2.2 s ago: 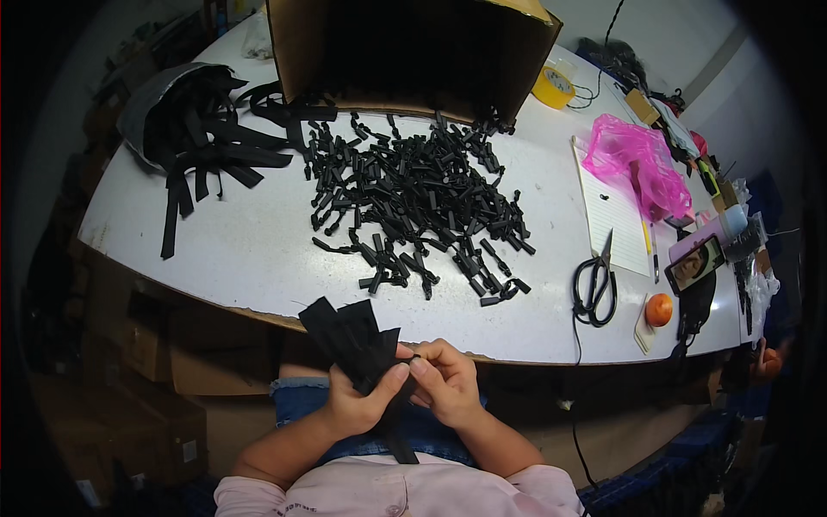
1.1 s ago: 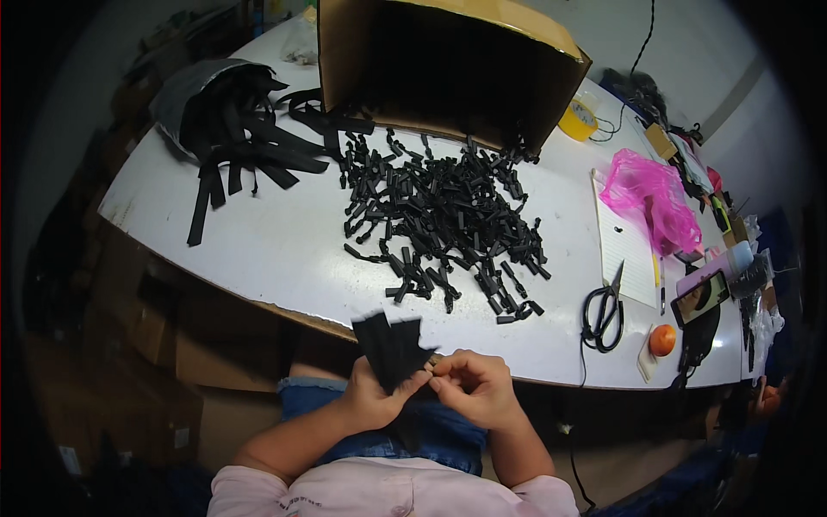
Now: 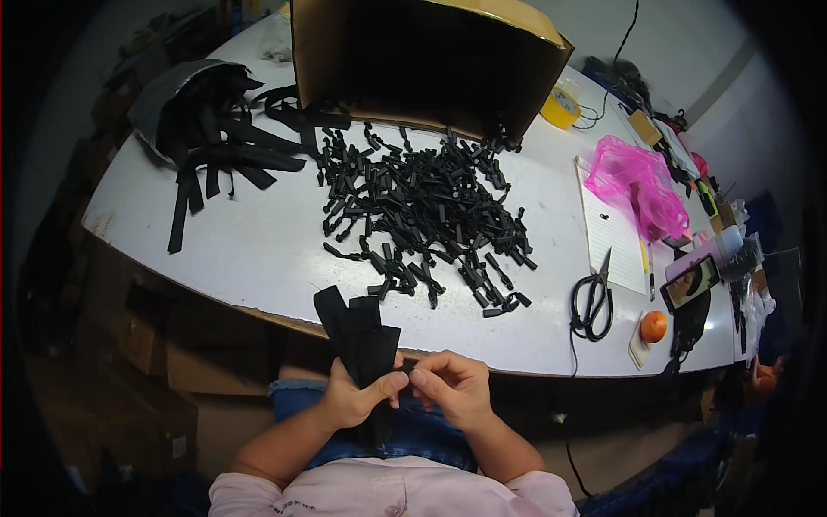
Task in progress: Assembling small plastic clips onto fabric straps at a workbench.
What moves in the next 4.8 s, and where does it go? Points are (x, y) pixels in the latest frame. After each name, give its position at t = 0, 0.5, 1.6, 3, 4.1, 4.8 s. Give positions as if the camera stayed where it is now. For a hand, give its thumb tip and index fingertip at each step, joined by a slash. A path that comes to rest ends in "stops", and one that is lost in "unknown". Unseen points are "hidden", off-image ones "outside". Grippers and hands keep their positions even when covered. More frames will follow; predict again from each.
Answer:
bundle of black fabric straps: (363, 346) (371, 346) (363, 347) (362, 338) (354, 370) (363, 339)
small black plastic clip: (433, 296) (433, 296) (433, 296) (433, 296) (433, 296) (426, 326)
left hand: (403, 379)/(400, 362) (393, 354)/(401, 348) (405, 362)/(402, 346) (402, 367)/(399, 364) (404, 374)/(401, 365) (402, 365)/(402, 356)
right hand: (417, 378)/(411, 374) (452, 300)/(454, 282) (419, 369)/(422, 361) (404, 392)/(410, 382) (413, 372)/(407, 370) (431, 353)/(431, 343)

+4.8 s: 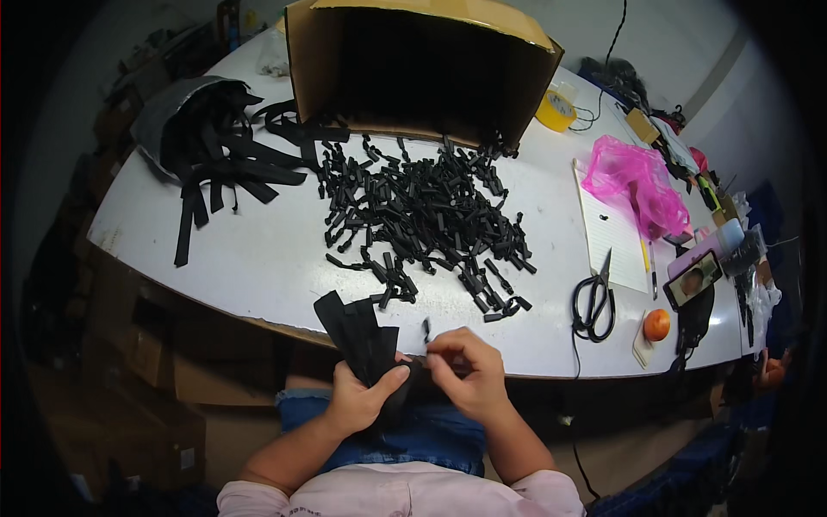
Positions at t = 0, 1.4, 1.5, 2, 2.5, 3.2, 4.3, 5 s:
bundle of black fabric straps: (366, 346) (365, 347) (368, 349) (366, 352) (362, 363) (385, 347) (354, 341) (374, 347)
small black plastic clip: (426, 332) (415, 356) (417, 357) (416, 355) (420, 380) hidden hidden hidden
small black plastic clip: hidden hidden hidden hidden hidden hidden (429, 268) (417, 356)
left hand: (404, 371)/(404, 362) (402, 375)/(405, 358) (406, 378)/(408, 361) (407, 377)/(411, 362) (407, 386)/(408, 372) (402, 374)/(407, 365) (379, 357)/(389, 349) (408, 370)/(409, 363)
right hand: (432, 359)/(433, 349) (421, 376)/(421, 374) (421, 379)/(423, 378) (419, 378)/(421, 377) (419, 389)/(414, 387) (403, 391)/(403, 371) (441, 279)/(446, 275) (431, 369)/(430, 358)

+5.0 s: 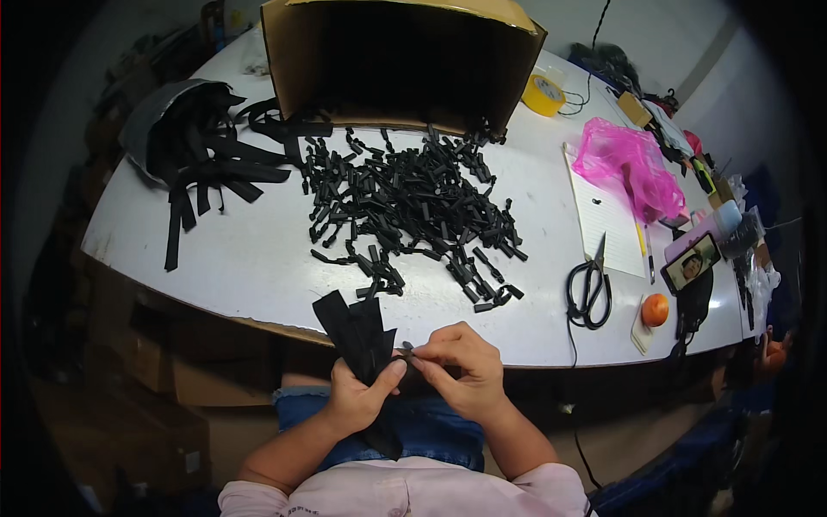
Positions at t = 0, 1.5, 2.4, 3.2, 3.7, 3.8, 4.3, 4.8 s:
bundle of black fabric straps: (363, 343) (355, 347) (357, 345) (347, 339) (355, 347) (362, 344) (389, 410) (365, 345)
left hand: (399, 364)/(400, 358) (398, 369)/(403, 356) (391, 368)/(390, 366) (387, 370)/(388, 342) (408, 384)/(403, 354) (410, 384)/(410, 359) (416, 396)/(414, 389) (406, 374)/(405, 365)
right hand: (422, 363)/(420, 352) (408, 368)/(410, 365) (398, 406)/(410, 396) (436, 318)/(472, 260) (416, 385)/(419, 375) (421, 382)/(420, 379) (425, 386)/(417, 386) (481, 316)/(481, 308)

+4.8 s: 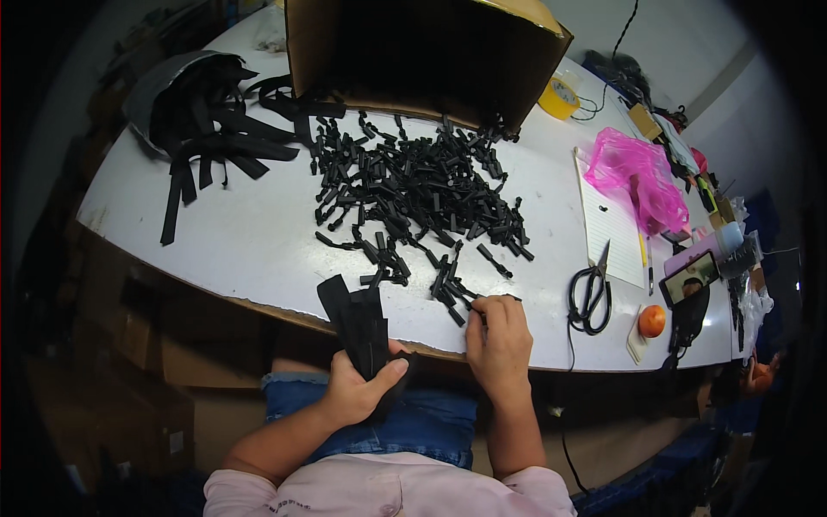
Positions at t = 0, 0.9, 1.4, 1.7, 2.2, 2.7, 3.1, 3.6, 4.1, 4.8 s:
bundle of black fabric straps: (363, 335) (383, 337) (357, 333) (354, 335) (360, 336) (360, 338) (362, 337) (359, 347) (361, 351) (375, 352)
small black plastic clip: (468, 304) (404, 355) (396, 341) (397, 330) (405, 344) (401, 340) (404, 338) (400, 347) (409, 368) (422, 358)
left hand: (403, 366)/(403, 357) (407, 368)/(406, 358) (401, 364)/(401, 356) (401, 362)/(400, 352) (401, 371)/(403, 357) (399, 369)/(407, 356) (402, 369)/(409, 356) (403, 379)/(407, 363) (405, 383)/(404, 372) (406, 383)/(407, 374)
right hand: (482, 312)/(483, 304) (422, 366)/(421, 354) (413, 363)/(408, 347) (415, 363)/(414, 349) (422, 369)/(420, 366) (411, 372)/(412, 365) (412, 369)/(413, 365) (411, 379)/(408, 377) (415, 380)/(419, 362) (418, 381)/(423, 369)

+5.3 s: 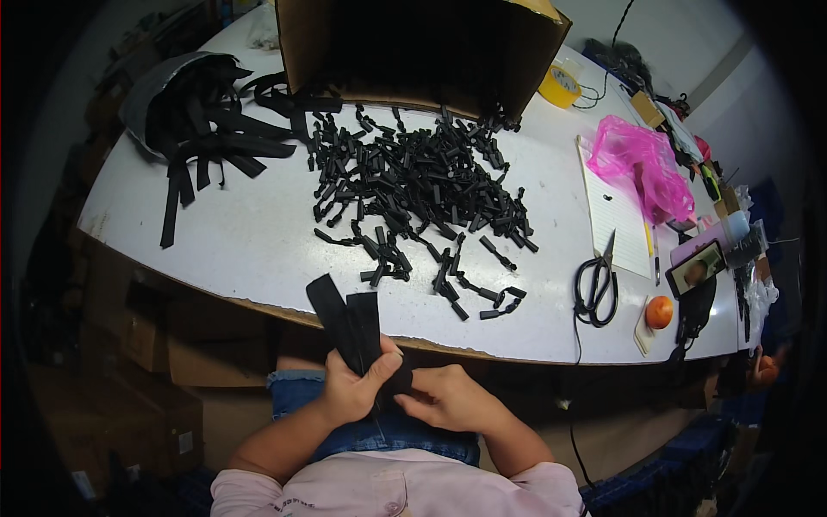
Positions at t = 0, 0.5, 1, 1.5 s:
small black plastic clip: (459, 309) (459, 309) (453, 308) (424, 314)
left hand: (398, 361)/(398, 359) (405, 380)/(406, 357) (392, 358)/(397, 351) (406, 359)/(405, 351)
right hand: (407, 401)/(404, 385) (421, 376)/(419, 370) (434, 325)/(438, 319) (439, 346)/(436, 336)

